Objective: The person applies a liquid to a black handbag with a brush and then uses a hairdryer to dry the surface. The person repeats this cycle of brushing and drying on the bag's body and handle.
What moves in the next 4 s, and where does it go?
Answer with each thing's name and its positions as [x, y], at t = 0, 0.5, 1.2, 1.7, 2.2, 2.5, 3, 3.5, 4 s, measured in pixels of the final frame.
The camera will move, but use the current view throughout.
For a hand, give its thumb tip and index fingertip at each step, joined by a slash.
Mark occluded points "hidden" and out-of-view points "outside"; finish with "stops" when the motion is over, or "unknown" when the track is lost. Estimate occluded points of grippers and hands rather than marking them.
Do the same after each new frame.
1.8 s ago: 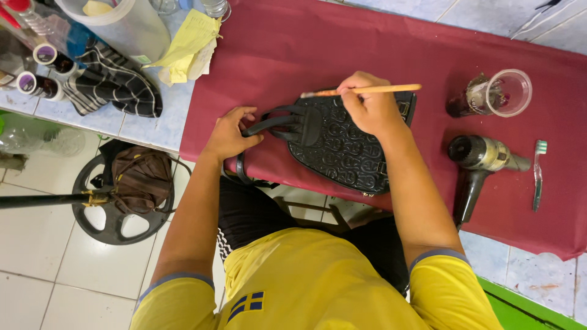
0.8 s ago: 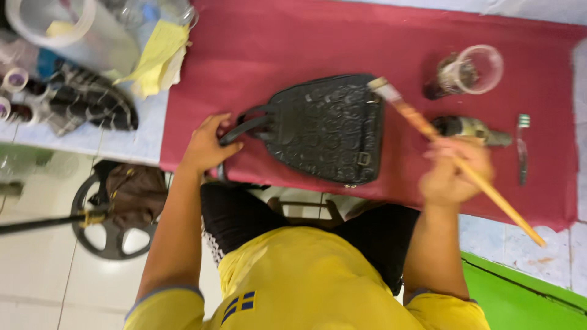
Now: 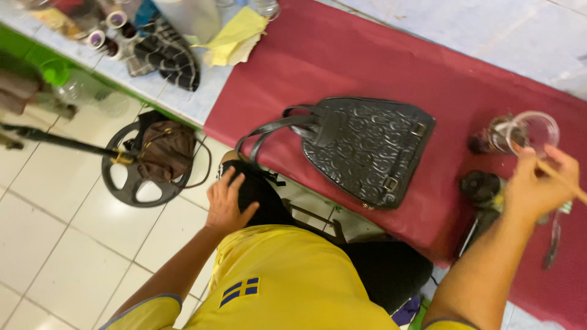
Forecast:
wooden-handled paintbrush: [550, 171] [538, 175] stops
worn grey and black hairdryer: [484, 194] [484, 194] [502, 218] [337, 170] [288, 144] [267, 138] [261, 133] [258, 132] [266, 138]
left hand: [257, 204]/[242, 176] [260, 222]/[255, 199] [255, 201]/[226, 184] [263, 177]/[222, 163] [260, 177]/[225, 161] stops
right hand: [530, 148]/[547, 146] [477, 214]/[521, 228] [479, 243]/[490, 251] [369, 240]/[368, 225] [334, 209]/[336, 196] [316, 196]/[323, 189] [310, 185]/[318, 179] [305, 182]/[314, 177] [316, 190]/[323, 187]

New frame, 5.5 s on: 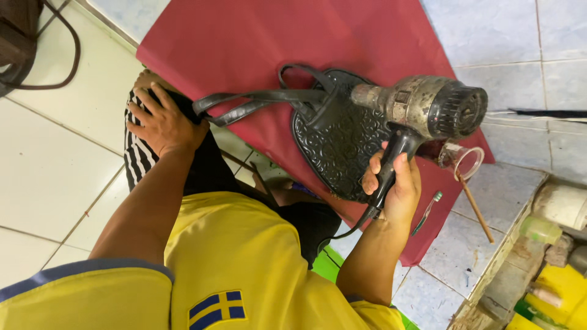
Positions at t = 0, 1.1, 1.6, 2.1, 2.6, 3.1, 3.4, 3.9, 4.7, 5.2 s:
worn grey and black hairdryer: [419, 109] [397, 74] [407, 80] [416, 94] [412, 105] [408, 80] [400, 73] [412, 81] [410, 119] [385, 165]
right hand: [402, 155]/[386, 145] [387, 128]/[369, 121] [394, 132]/[376, 126] [403, 141]/[385, 135] [399, 153]/[380, 144] [394, 131]/[375, 124] [387, 126]/[369, 120] [398, 132]/[379, 125] [399, 168]/[378, 155] [376, 211]/[360, 193]

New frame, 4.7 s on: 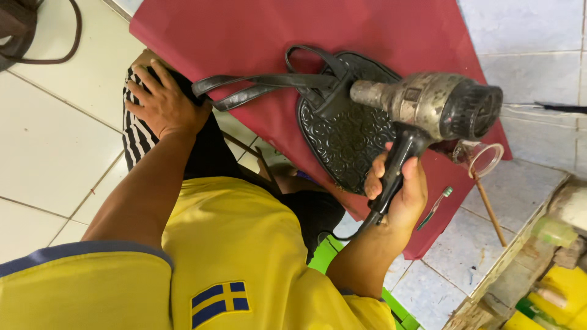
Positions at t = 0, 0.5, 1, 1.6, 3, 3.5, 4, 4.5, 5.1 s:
worn grey and black hairdryer: [427, 108] [395, 158] [393, 165] [399, 167] [432, 128] [448, 83] [428, 62] [442, 75] [438, 109]
right hand: [410, 162]/[388, 146] [382, 207]/[366, 187] [377, 215]/[368, 204] [379, 215]/[366, 223] [404, 176]/[391, 173] [414, 131]/[399, 130] [395, 118]/[383, 125] [410, 127]/[396, 130] [410, 153]/[395, 147]

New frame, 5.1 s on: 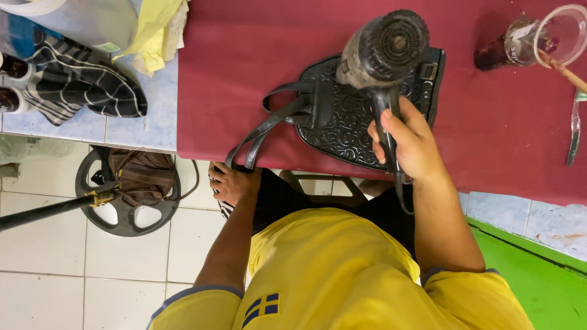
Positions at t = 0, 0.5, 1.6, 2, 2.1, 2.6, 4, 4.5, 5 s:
worn grey and black hairdryer: [383, 55] [391, 98] [378, 133] [394, 132] [400, 133] [394, 144] [370, 140] [357, 141] [342, 139]
left hand: [260, 167]/[214, 163] [258, 168]/[214, 163] [258, 170]/[212, 166] [256, 183]/[216, 173] [259, 187]/[220, 176] [288, 217]/[276, 192] [273, 193]/[267, 178] stops
right hand: [386, 110]/[377, 111] [396, 149]/[386, 150] [391, 182]/[372, 173] [405, 183]/[385, 174] [405, 184]/[387, 173] [401, 197]/[384, 186] [380, 193]/[363, 180] [371, 196]/[355, 183] [357, 193]/[342, 180]

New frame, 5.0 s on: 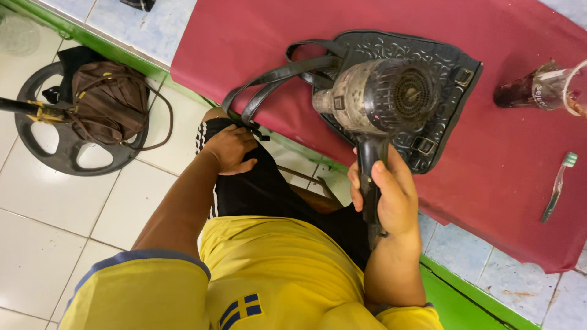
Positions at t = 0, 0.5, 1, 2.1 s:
worn grey and black hairdryer: [377, 99] [386, 104] [395, 113] [415, 117]
right hand: [373, 163]/[356, 149] [380, 169]/[363, 155] [388, 177]/[372, 159] [403, 179]/[386, 165]

